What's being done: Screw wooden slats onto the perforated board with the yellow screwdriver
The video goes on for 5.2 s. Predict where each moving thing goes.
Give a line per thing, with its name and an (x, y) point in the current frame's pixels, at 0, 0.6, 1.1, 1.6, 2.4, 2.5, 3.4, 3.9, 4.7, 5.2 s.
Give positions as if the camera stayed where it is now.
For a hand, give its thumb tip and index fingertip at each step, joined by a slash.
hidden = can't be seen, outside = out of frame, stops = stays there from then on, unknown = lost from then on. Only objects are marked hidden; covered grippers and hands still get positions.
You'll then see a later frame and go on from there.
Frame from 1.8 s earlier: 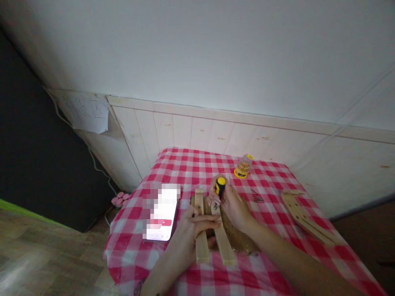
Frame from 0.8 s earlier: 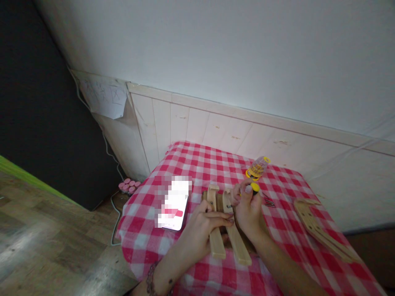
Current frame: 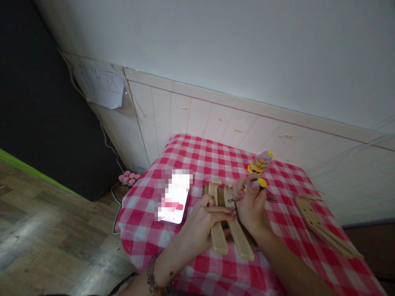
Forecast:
yellow and black screwdriver: (254, 186) (253, 186) (253, 187) (254, 185) (290, 175) (285, 170) (261, 185) (255, 187) (252, 187) (257, 186)
left hand: (234, 232)/(238, 220) (234, 230)/(238, 221) (232, 229)/(239, 223) (235, 230)/(239, 221) (236, 249)/(237, 221) (238, 255)/(237, 221) (241, 269)/(234, 220) (238, 268)/(233, 218) stops
right hand: (254, 177)/(246, 190) (252, 178)/(245, 190) (252, 178)/(245, 189) (252, 177)/(244, 188) (314, 163)/(284, 165) (307, 161)/(280, 162) (275, 179)/(253, 174) (266, 182)/(248, 179) (264, 181)/(244, 177) (266, 182)/(251, 176)

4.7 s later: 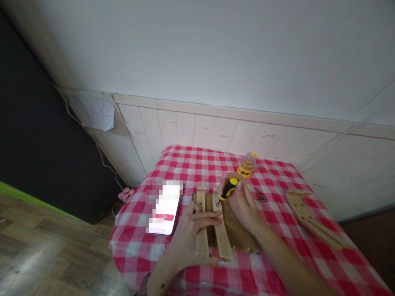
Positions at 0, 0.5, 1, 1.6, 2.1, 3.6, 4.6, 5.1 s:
right hand: (237, 181)/(222, 180) (237, 183)/(227, 178) (231, 192)/(229, 187) (230, 192)/(224, 188) (239, 182)/(226, 188) (228, 182)/(221, 182) (231, 186)/(223, 185) (236, 178)/(219, 180)

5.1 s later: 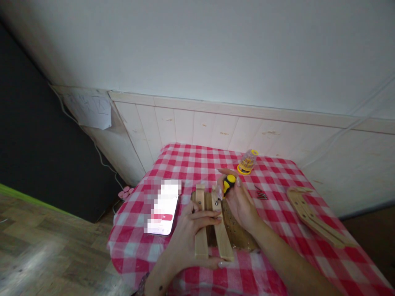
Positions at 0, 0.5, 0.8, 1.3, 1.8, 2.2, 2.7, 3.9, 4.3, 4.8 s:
right hand: (235, 177)/(218, 179) (234, 180)/(218, 178) (234, 178)/(214, 180) (231, 179)/(219, 166) (230, 182)/(222, 176) (229, 186)/(233, 181) (231, 183)/(217, 176) (234, 182)/(222, 177) (230, 187)/(225, 180) (237, 176)/(220, 174)

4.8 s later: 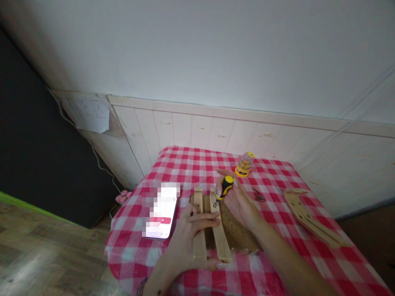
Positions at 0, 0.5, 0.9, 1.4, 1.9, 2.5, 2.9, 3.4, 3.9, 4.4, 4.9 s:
right hand: (234, 178)/(217, 176) (225, 186)/(222, 181) (234, 178)/(213, 174) (224, 187)/(221, 182) (231, 180)/(210, 179) (224, 186)/(226, 180) (229, 183)/(225, 175) (228, 185)/(217, 170) (222, 188)/(221, 182) (233, 177)/(212, 178) (225, 182)/(223, 176)

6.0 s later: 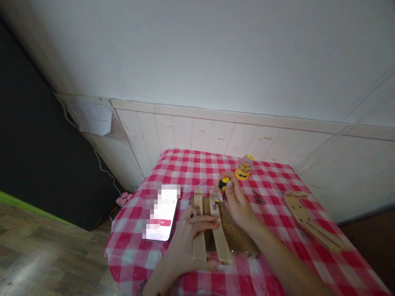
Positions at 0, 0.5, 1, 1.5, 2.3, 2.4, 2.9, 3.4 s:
yellow and black screwdriver: (223, 185) (222, 188) (223, 190) (220, 189) (220, 190) (219, 192) (225, 188) (222, 189)

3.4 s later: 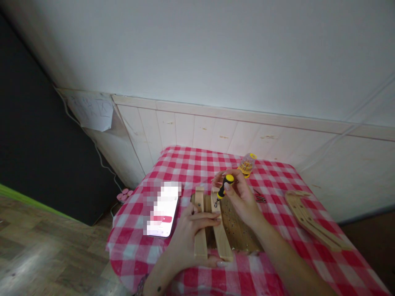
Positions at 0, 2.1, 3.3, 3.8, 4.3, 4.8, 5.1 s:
right hand: (225, 183)/(223, 177) (228, 183)/(221, 183) (229, 180)/(228, 175) (228, 182)/(221, 179) (236, 176)/(219, 179) (233, 178)/(221, 185) (231, 179)/(219, 186)

